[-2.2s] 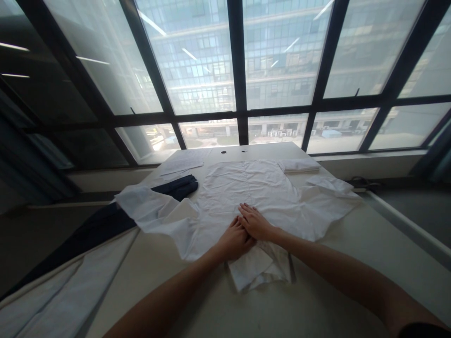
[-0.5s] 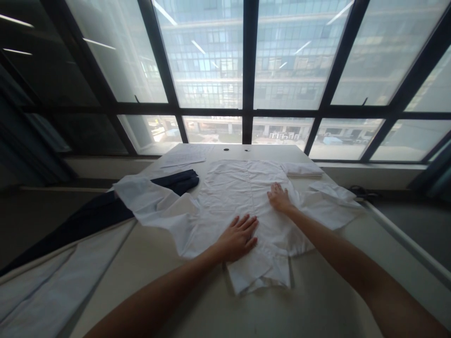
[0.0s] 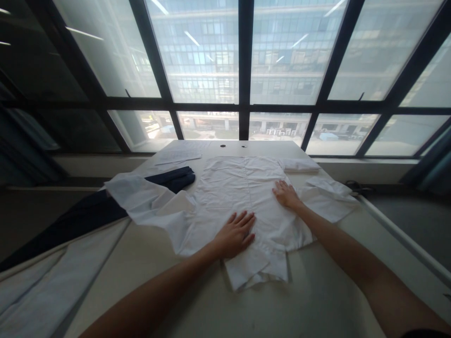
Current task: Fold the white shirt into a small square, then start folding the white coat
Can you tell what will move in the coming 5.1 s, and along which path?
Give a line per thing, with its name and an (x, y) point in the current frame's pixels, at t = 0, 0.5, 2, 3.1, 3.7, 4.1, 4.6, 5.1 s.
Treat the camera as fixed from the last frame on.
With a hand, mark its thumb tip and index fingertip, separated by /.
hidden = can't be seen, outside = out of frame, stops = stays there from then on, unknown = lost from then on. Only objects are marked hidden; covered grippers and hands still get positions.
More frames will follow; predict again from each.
left hand: (255, 236)/(258, 219) (256, 236)/(259, 218) (218, 200)/(213, 190) (249, 195)/(249, 186) (214, 187)/(212, 181) (204, 191)/(202, 185) (240, 187)/(241, 181) (240, 189)/(241, 182)
right hand: (274, 189)/(276, 182) (257, 214)/(255, 201) (286, 223)/(284, 211) (259, 192)/(260, 183) (277, 186)/(279, 179) (276, 189)/(278, 182) (241, 188)/(239, 181) (267, 176)/(268, 171)

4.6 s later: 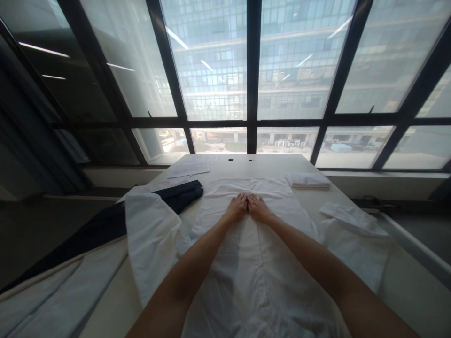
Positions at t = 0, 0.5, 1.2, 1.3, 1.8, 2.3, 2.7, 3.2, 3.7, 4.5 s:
left hand: (247, 203)/(248, 196) (247, 205)/(248, 197) (225, 192)/(224, 187) (235, 194)/(235, 188) (242, 193)/(241, 186) (239, 186)/(239, 181) (249, 189)/(249, 183) (221, 186)/(219, 181) (243, 199)/(240, 192) (246, 222)/(245, 210)
right hand: (248, 204)/(246, 196) (274, 191)/(276, 186) (250, 200)/(249, 192) (250, 200)/(249, 192) (274, 186)/(275, 181) (264, 185)/(265, 180) (252, 187)/(250, 181) (272, 184)/(275, 180) (257, 198)/(259, 191) (267, 219)/(266, 209)

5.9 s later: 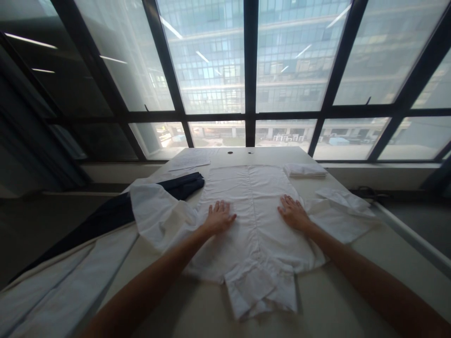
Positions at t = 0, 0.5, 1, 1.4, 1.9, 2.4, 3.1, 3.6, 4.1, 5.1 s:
left hand: (235, 214)/(228, 203) (242, 215)/(238, 204) stops

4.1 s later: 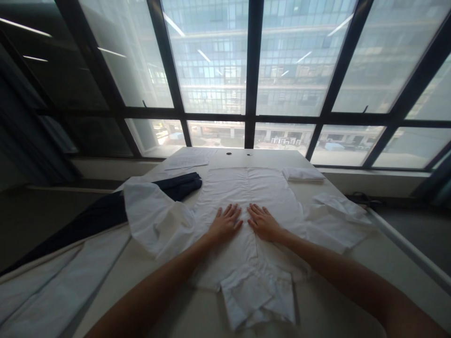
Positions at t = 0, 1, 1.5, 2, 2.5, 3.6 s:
white shirt: (247, 220) (247, 220) (247, 220) (247, 220) (246, 216) (253, 213)
right hand: (248, 221)/(246, 209) (253, 218)/(252, 207) (261, 226)/(256, 213) (277, 235)/(271, 220) (342, 195)/(337, 189) (340, 176)/(338, 182)

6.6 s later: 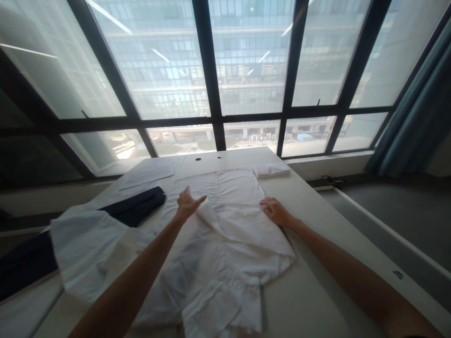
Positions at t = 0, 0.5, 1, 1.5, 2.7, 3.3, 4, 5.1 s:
right hand: (265, 208)/(259, 204) (266, 205)/(260, 202) (268, 201)/(262, 201) (267, 199)/(264, 199) (270, 210)/(263, 205) (269, 208)/(265, 200) (272, 201)/(269, 196) (270, 203)/(269, 198)

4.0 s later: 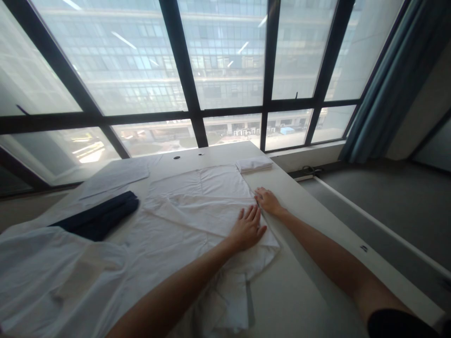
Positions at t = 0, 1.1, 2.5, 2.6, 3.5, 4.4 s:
left hand: (266, 227)/(262, 210) (268, 230)/(264, 212) (219, 210)/(220, 199) (219, 210)/(219, 199) (218, 208)/(219, 199) (246, 244)/(243, 246)
right hand: (256, 196)/(253, 191) (253, 198)/(253, 193) (245, 208)/(236, 199) (240, 219)/(230, 209) (256, 203)/(249, 195) (257, 202)/(251, 197)

